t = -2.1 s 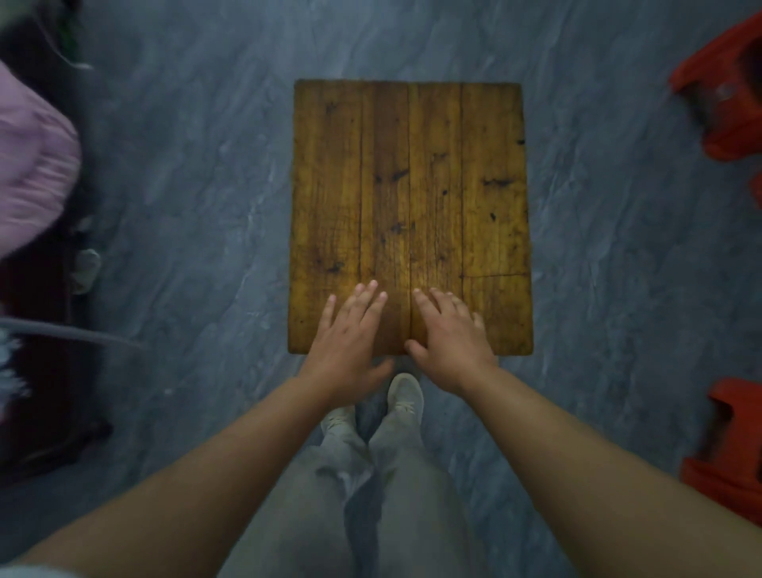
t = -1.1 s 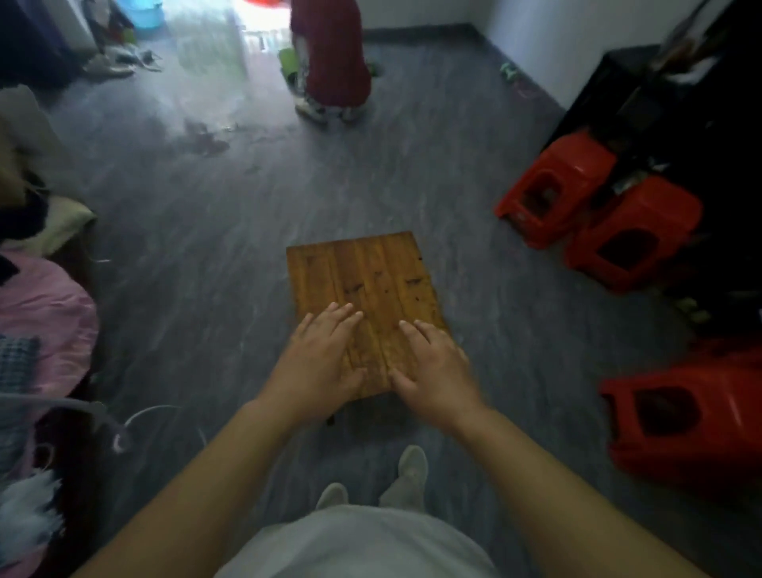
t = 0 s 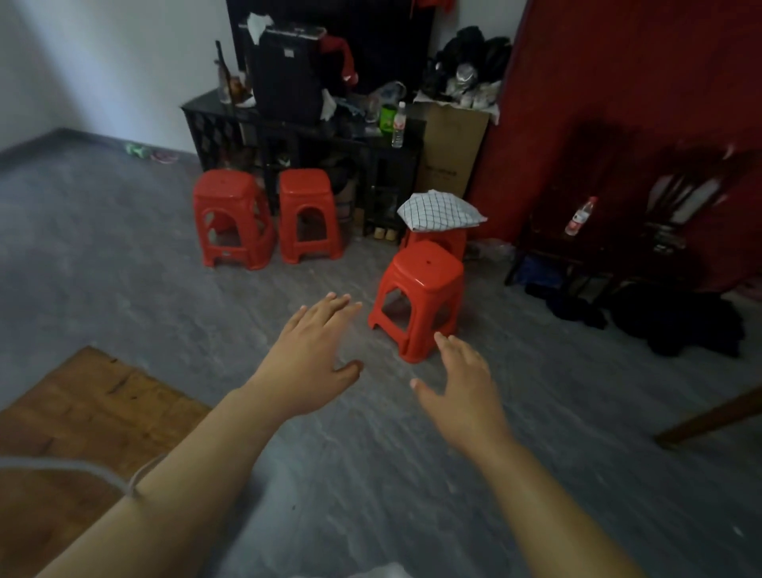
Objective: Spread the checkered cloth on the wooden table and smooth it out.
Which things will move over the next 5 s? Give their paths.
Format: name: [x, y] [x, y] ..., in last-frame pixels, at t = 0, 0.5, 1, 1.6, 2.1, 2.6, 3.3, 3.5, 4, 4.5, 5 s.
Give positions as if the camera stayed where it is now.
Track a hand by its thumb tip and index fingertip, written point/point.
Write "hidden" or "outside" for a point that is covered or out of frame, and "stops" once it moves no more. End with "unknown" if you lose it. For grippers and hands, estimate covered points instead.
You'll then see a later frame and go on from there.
white checkered cloth: [439, 212] [439, 212] [439, 212] [439, 212] [439, 212] [439, 212] [439, 212] [439, 211] [437, 205] [438, 190] [434, 163]
left hand: [361, 362]/[358, 297] [347, 267]/[346, 225] [362, 204]/[364, 176] [361, 160]/[361, 141] [352, 144]/[359, 133] [380, 147]/[386, 147] [407, 199]/[405, 200] [406, 205]/[402, 210] [407, 197]/[404, 201] [417, 166]/[411, 170] [417, 136]/[430, 138]
right hand: [414, 380]/[440, 334] [379, 267]/[401, 238] [390, 209]/[409, 195] [393, 165]/[404, 160] [377, 157]/[391, 157] [405, 170]/[416, 174] [414, 199]/[428, 194] [413, 207]/[429, 200] [406, 198]/[425, 197] [418, 185]/[428, 183] [424, 154]/[432, 150]

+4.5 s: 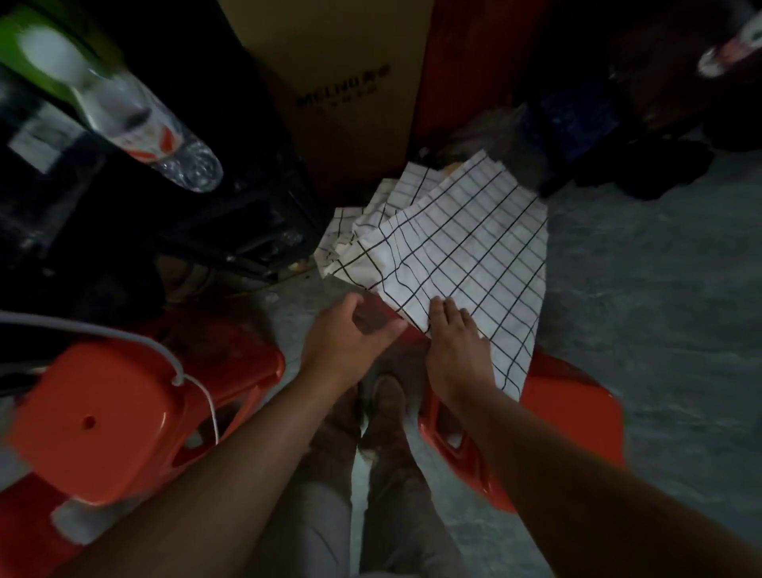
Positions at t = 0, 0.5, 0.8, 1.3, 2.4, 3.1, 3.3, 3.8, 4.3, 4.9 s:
white checkered cloth: [452, 256] [479, 306] [464, 347] [445, 439] outside outside outside outside outside outside
left hand: [408, 321]/[373, 306] [394, 340]/[446, 288] [389, 364]/[413, 352] [372, 482]/[408, 450] outside outside outside outside outside unknown
right hand: [432, 342]/[440, 295] [478, 383]/[475, 309] [487, 419]/[480, 339] [525, 515]/[489, 424] outside outside outside outside outside unknown

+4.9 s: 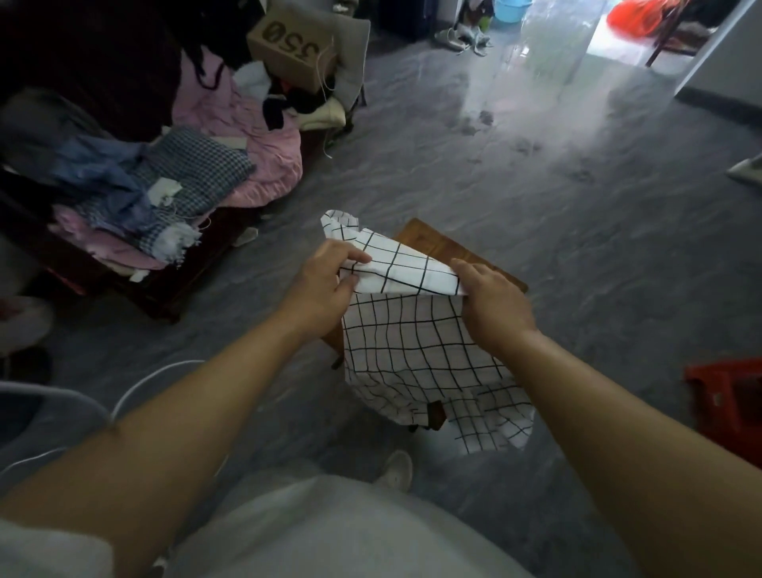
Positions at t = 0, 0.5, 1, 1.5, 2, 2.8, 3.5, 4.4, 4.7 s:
white checkered cloth: [414, 334] [406, 302] [388, 272] [395, 268] [401, 274] [385, 259] [386, 288] [416, 318] [415, 322]
left hand: [354, 277]/[367, 261] [366, 243]/[387, 230] [370, 234]/[362, 213] [377, 232]/[382, 240] [375, 234]/[377, 233] [363, 220]/[359, 215] [372, 247]/[374, 226] [434, 279]/[451, 260] [434, 289]/[446, 272]
right hand: [473, 293]/[454, 259] [425, 276]/[431, 258] [429, 239]/[419, 248] [425, 242]/[427, 228] [401, 228]/[394, 225] [409, 212]/[424, 172] [404, 288]/[421, 272] [479, 294]/[488, 289] [478, 311]/[486, 306]

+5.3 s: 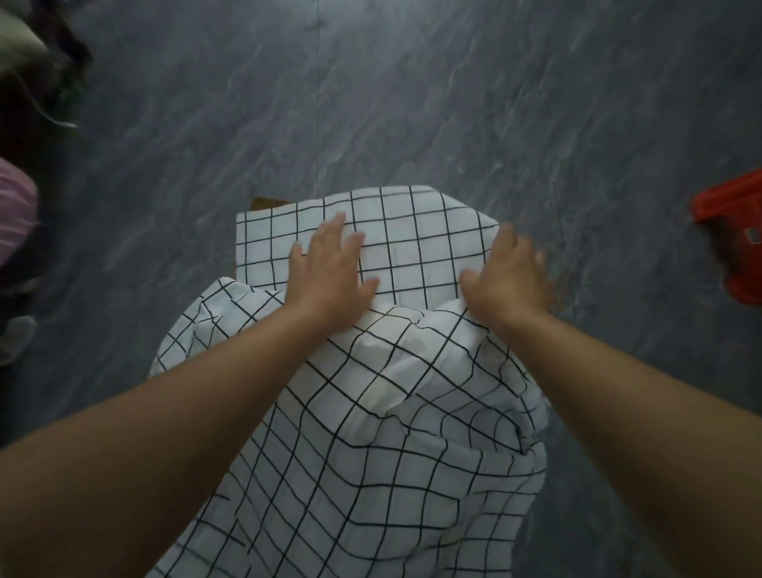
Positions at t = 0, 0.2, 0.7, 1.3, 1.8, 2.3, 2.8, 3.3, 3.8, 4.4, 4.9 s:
white checkered cloth: [369, 387] [366, 406] [367, 415] [372, 407] [375, 343] [360, 370] [360, 363] [360, 345] [348, 341] [337, 342] [331, 333]
left hand: [378, 274]/[359, 224] [385, 336]/[363, 282] [367, 336]/[349, 306] [344, 303]/[349, 297] [365, 248]/[342, 216] [321, 278]/[312, 262] [334, 314]/[308, 255] [310, 274]/[302, 257] [253, 254]/[215, 231] [237, 275]/[214, 266] [277, 256]/[267, 215]
right hand: [470, 267]/[505, 228] [451, 317]/[490, 281] [461, 337]/[495, 331] [487, 310]/[488, 310] [445, 215]/[489, 179] [407, 308]/[427, 278] [402, 312]/[414, 275] [421, 270]/[419, 244] [310, 332]/[323, 276] [320, 330]/[312, 268] [311, 325]/[310, 262]

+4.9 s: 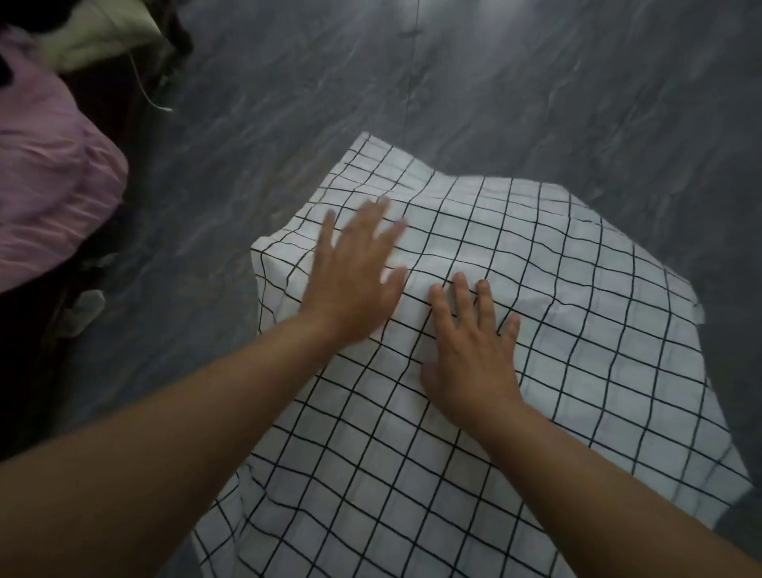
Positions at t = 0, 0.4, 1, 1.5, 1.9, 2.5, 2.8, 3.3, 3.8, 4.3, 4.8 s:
white checkered cloth: [458, 369] [465, 399] [476, 441] [472, 458] [455, 521] outside outside outside [475, 539] [471, 510] [482, 490]
left hand: [406, 268]/[400, 220] [430, 346]/[411, 281] [449, 408]/[440, 345] outside/[390, 577] outside outside outside outside outside outside/[343, 510] [409, 522]/[386, 454]
right hand: [427, 354]/[439, 280] [481, 347]/[528, 302] [491, 363]/[524, 309] [458, 488]/[475, 424] outside outside outside outside outside outside/[510, 539] [516, 518]/[559, 470]

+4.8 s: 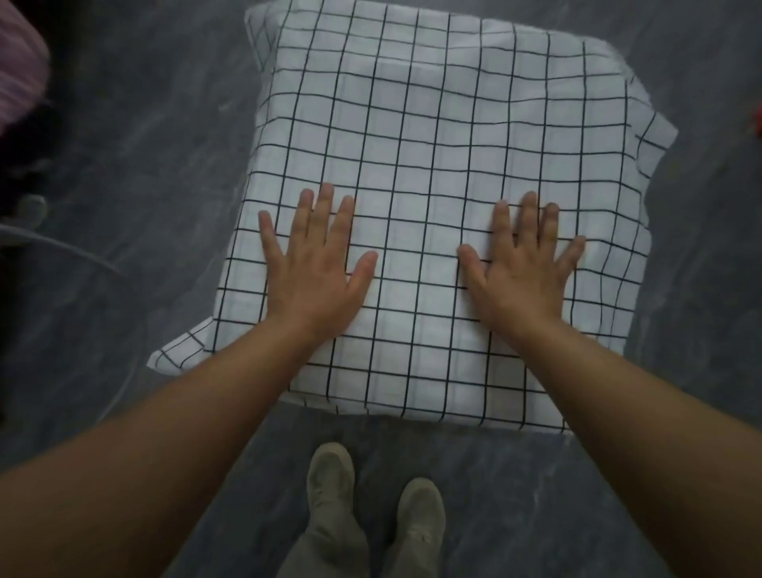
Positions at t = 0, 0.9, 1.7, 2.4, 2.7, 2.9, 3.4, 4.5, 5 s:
white checkered cloth: [435, 220] [439, 183] [442, 183] [446, 191] [438, 182] [419, 197] [434, 176] [449, 180] [440, 172]
left hand: [368, 250]/[342, 196] [380, 237]/[352, 188] [381, 237]/[355, 187] [557, 153]/[533, 108] [548, 167]/[527, 120] [549, 167]/[527, 121] [547, 170]/[525, 122] [495, 127]/[467, 71] [393, 88]/[361, 42]
right hand: [468, 245]/[506, 205] [478, 235]/[517, 198] [490, 242]/[516, 190] [574, 118]/[601, 82] [619, 92]/[640, 89] [631, 87]/[642, 127] [625, 93]/[630, 112] [533, 126]/[561, 88] [514, 98]/[544, 56]

